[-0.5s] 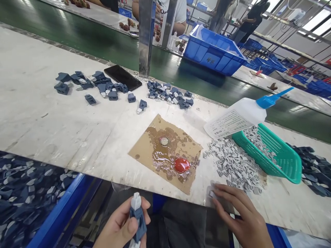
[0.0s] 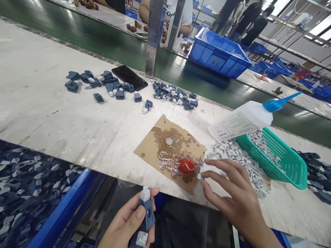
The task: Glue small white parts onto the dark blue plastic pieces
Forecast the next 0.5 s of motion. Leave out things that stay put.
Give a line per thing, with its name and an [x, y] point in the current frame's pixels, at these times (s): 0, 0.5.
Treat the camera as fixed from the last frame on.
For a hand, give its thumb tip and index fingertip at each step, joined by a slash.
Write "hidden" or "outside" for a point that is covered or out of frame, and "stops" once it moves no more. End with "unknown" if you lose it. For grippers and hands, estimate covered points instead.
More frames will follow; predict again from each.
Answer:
small white part: [199, 176] [194, 165]
right hand: [207, 177]/[205, 178] [199, 165]/[197, 166]

